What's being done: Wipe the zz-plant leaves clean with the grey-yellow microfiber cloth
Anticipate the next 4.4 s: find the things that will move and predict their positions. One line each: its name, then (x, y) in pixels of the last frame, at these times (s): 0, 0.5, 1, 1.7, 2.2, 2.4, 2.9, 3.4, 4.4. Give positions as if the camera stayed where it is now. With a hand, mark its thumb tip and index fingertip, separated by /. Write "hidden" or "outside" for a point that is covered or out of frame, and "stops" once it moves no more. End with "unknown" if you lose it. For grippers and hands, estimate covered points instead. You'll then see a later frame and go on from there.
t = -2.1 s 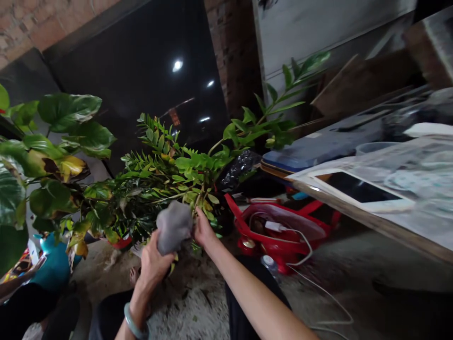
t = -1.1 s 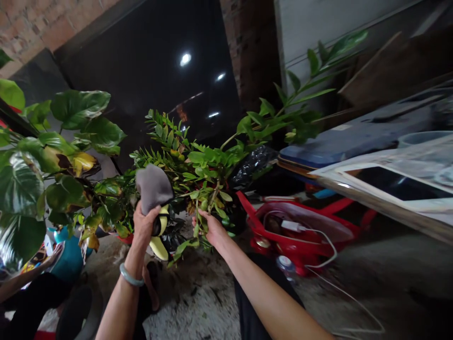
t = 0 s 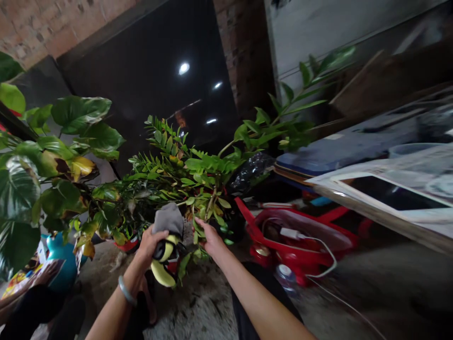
grey-yellow microfiber cloth: (168, 236) (175, 222) (168, 223) (170, 251) (162, 258) (145, 225) (152, 232) (156, 227) (163, 234)
left hand: (168, 229)/(165, 226) (173, 224)/(170, 220) (169, 226)/(165, 223) (166, 246)/(166, 243) (155, 259)/(156, 240) (138, 233)/(133, 210) (143, 238)/(139, 216) (149, 232)/(144, 212) (162, 232)/(160, 222)
right hand: (194, 217)/(196, 222) (192, 223)/(196, 222) (193, 222)/(196, 225) (193, 225)/(195, 227) (192, 225)/(195, 228) (193, 225)/(196, 229) (195, 225)/(197, 229) stops

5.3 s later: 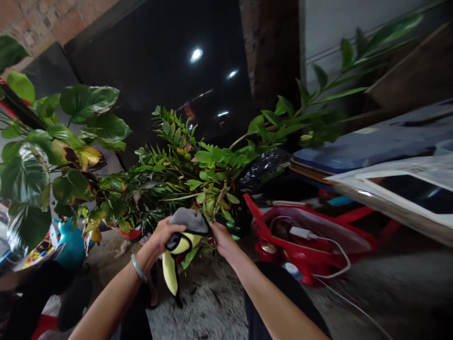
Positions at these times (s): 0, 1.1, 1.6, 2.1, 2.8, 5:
grey-yellow microfiber cloth: hidden (177, 231) (187, 233) (175, 233) (174, 203) hidden

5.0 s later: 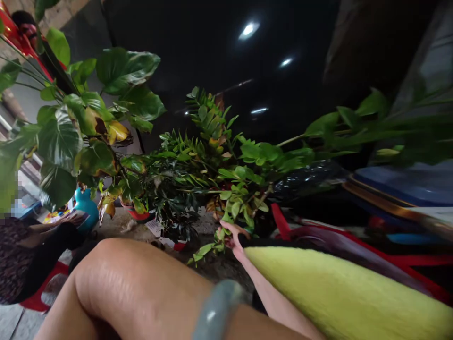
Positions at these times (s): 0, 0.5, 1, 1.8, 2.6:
grey-yellow microfiber cloth: hidden hidden (187, 172) (194, 233) (189, 192)

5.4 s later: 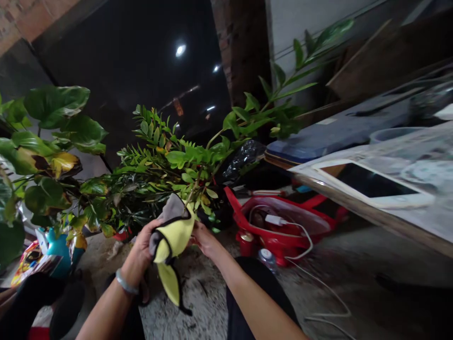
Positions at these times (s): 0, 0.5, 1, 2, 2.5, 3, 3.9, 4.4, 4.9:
grey-yellow microfiber cloth: (172, 235) (192, 241) (183, 262) (180, 272) (166, 205) (151, 212) (129, 243) (126, 250) (124, 257)
left hand: (163, 221)/(166, 216) (185, 227)/(186, 221) (171, 244)/(173, 234) (173, 303)/(168, 278) (131, 251)/(131, 247) (131, 239)/(129, 237) (128, 239)/(131, 231) (132, 239)/(133, 237) unknown

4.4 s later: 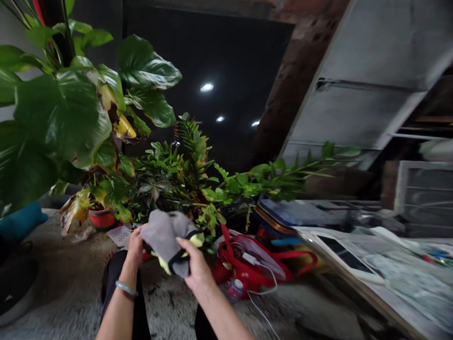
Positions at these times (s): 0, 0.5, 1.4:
grey-yellow microfiber cloth: (167, 241) (160, 248) (175, 229)

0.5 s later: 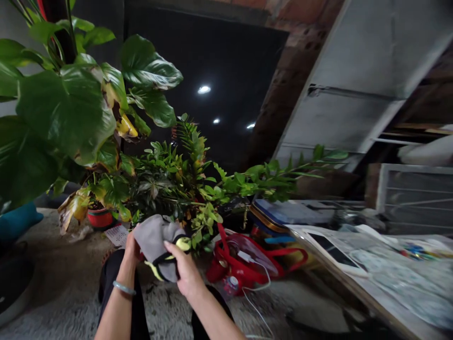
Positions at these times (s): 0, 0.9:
grey-yellow microfiber cloth: (161, 246) (176, 227)
right hand: (167, 236)/(168, 235) (178, 217)/(176, 224)

